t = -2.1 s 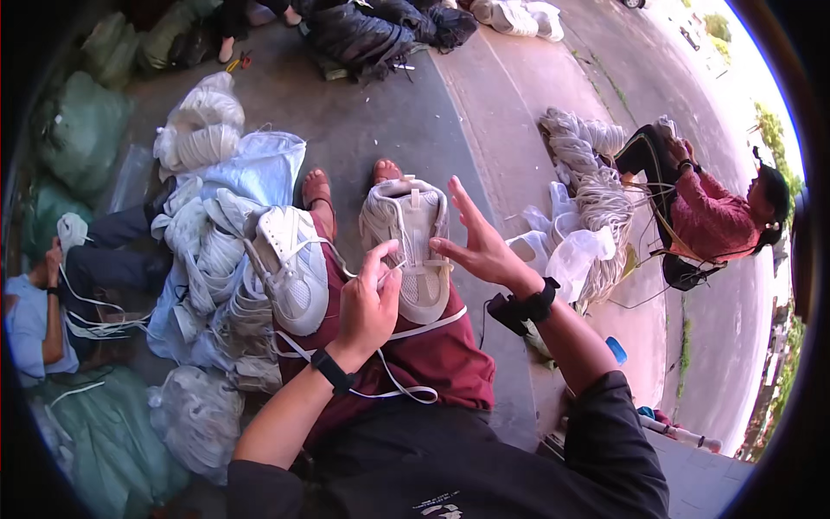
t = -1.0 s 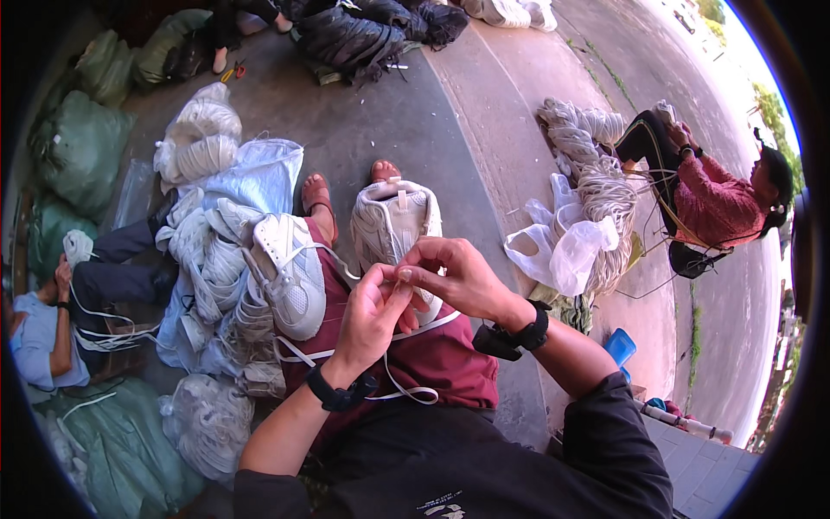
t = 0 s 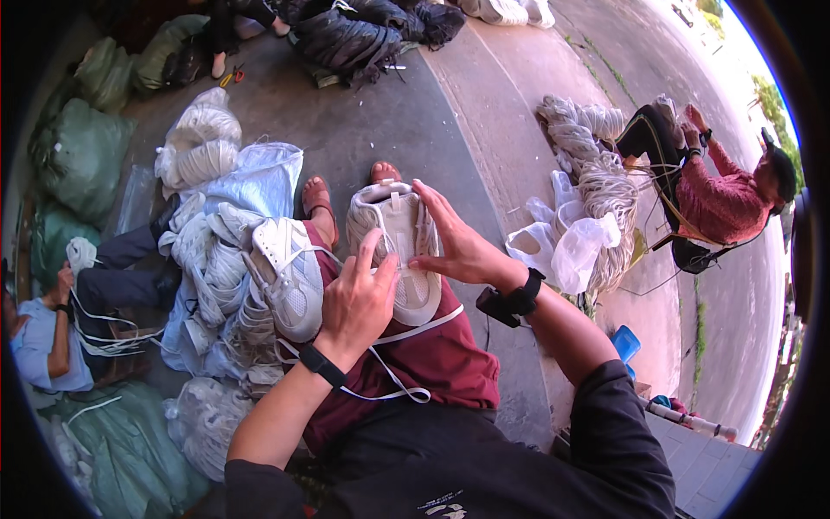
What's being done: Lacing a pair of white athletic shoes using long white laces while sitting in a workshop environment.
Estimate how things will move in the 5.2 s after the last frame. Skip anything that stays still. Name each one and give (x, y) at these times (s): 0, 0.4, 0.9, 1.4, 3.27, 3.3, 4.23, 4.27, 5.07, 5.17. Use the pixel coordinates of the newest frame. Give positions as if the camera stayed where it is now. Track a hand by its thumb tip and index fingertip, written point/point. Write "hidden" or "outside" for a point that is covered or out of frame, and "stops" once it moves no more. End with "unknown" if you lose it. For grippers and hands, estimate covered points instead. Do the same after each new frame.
white athletic shoe: (402, 249) (407, 254) (412, 253) stops
left hand: (399, 274)/(397, 258) (401, 269)/(396, 257) (408, 267)/(405, 258) (392, 270)/(402, 242) (406, 277)/(407, 269) (406, 277)/(407, 269) (407, 278)/(403, 268) (407, 278)/(403, 268) (408, 270)/(393, 272) (405, 269)/(391, 275)
right hand: (417, 262)/(422, 177) (417, 265)/(424, 183) (424, 262)/(433, 185) (429, 261)/(436, 184) (433, 259)/(436, 194) (433, 260)/(436, 195) (428, 258)/(430, 191) (428, 259)/(430, 191) (461, 234)/(461, 218) (461, 246)/(461, 242)

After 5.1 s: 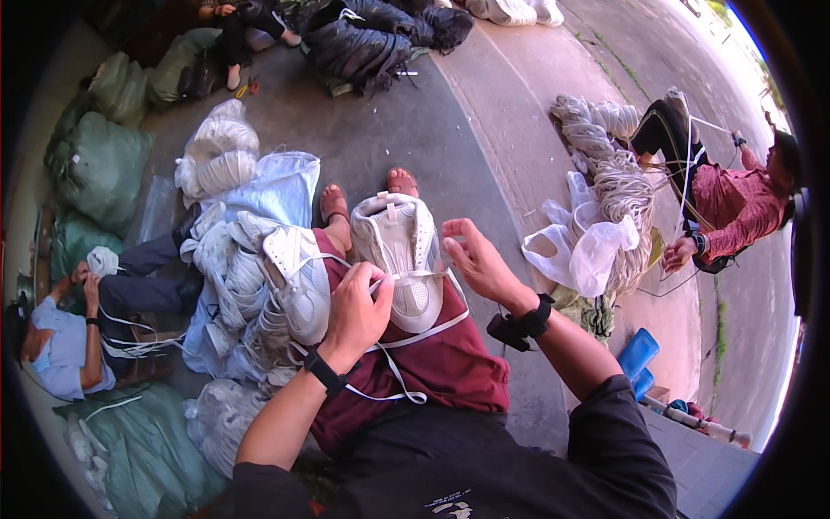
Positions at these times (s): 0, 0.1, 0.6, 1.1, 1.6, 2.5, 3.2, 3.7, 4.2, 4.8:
white athletic shoe: (403, 259) (403, 259) (403, 259) (403, 259) (406, 258) (420, 258) (421, 257) (414, 260) (403, 266) (399, 266)
long white shoelace: (396, 344) (397, 343) (396, 344) (396, 346) (393, 344) (281, 303) (282, 317) (271, 308) (263, 321) (261, 323)
left hand: (397, 276)/(384, 278) (395, 276)/(382, 281) (395, 276)/(384, 282) (396, 278)/(386, 283) (392, 277)/(383, 282) (117, 329)/(123, 336) (79, 367)/(85, 369) (90, 343)/(92, 344) (97, 360)/(100, 360) (97, 361)/(100, 362)
right hand: (450, 242)/(453, 225) (452, 253)/(455, 249) (451, 266)/(461, 277) (452, 278)/(462, 279) (431, 271)/(437, 274) (441, 279)/(459, 282) (446, 281)/(456, 285) (443, 282)/(452, 284) (437, 275)/(460, 275) (432, 287)/(442, 283)

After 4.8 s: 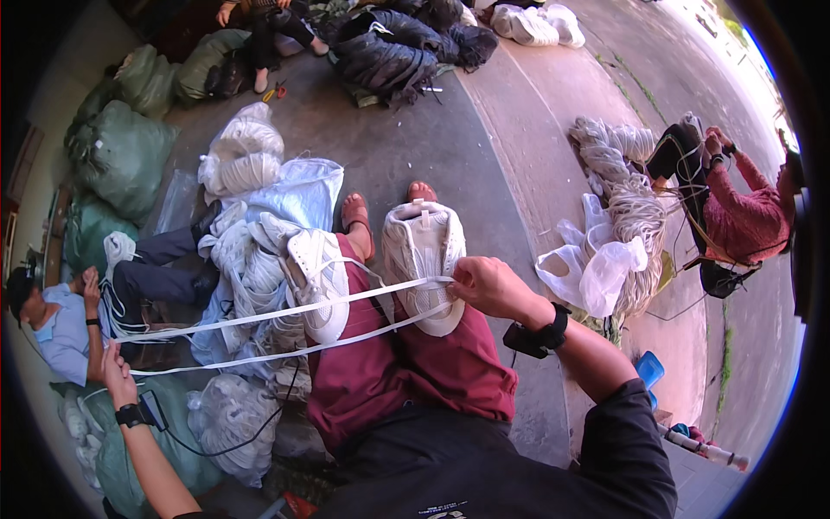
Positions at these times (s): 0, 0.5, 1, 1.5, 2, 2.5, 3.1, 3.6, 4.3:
white athletic shoe: (428, 265) (423, 267) (415, 269) (410, 281) (420, 287) (425, 285) (423, 287) (422, 288) (397, 323)
long white shoelace: (292, 310) (288, 312) (285, 314) (288, 314) (278, 313) (272, 311) (265, 310) (264, 313) (191, 361)
left hand: (112, 336)/(115, 338) (112, 339)/(115, 340) (113, 341)/(116, 340) (113, 340)/(116, 341) (105, 339)/(108, 340) (88, 331)/(91, 332) (84, 333)/(87, 336) (83, 337)/(86, 342) (82, 359)/(83, 354)
right hand: (457, 285)/(466, 283) (455, 278)/(455, 277) (453, 270)/(458, 260) (408, 271)/(395, 266) (407, 282)/(400, 283) (412, 283)/(403, 278) (403, 279)/(395, 275) (404, 285)/(398, 278) (383, 326)/(376, 324)

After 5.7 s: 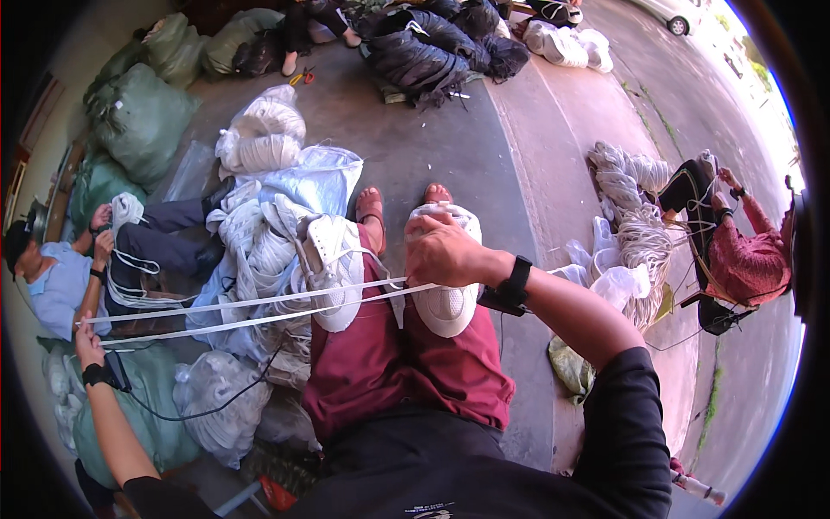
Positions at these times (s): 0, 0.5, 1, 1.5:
white athletic shoe: (444, 288) (445, 288) (442, 290) (435, 262)
long white shoelace: (266, 301) (271, 303) (271, 309) (293, 300)
right hand: (419, 283)/(415, 275) (423, 283)/(419, 278) (416, 293)/(411, 265) (456, 280)/(450, 269)

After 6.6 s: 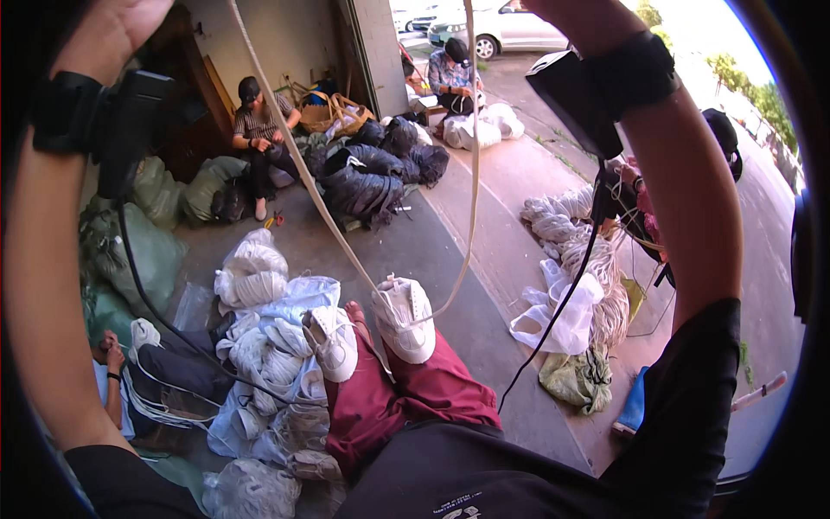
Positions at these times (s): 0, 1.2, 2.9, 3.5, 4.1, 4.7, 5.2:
long white shoelace: (405, 322) (344, 148) (352, 314) (316, 323) (303, 328) (315, 327) (303, 305)

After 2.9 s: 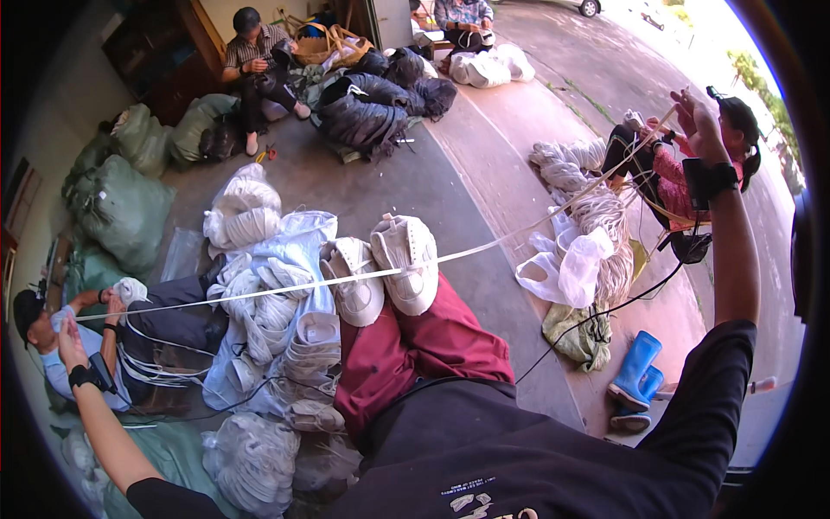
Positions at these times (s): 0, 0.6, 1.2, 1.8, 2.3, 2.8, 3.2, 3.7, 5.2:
long white shoelace: (399, 270) (333, 271) (314, 273) (327, 271) (322, 252) (380, 315) (281, 179) outside (429, 257)
left hand: (71, 313)/(73, 308) (100, 301)/(103, 298) (109, 305)/(111, 301) (110, 311)/(114, 309) (89, 212)/(94, 202) unknown
right hand: (684, 87)/(677, 84) (414, 171)/(417, 181) (366, 229)/(386, 224) (374, 220)/(392, 218) (441, 55)/(433, 63) unknown

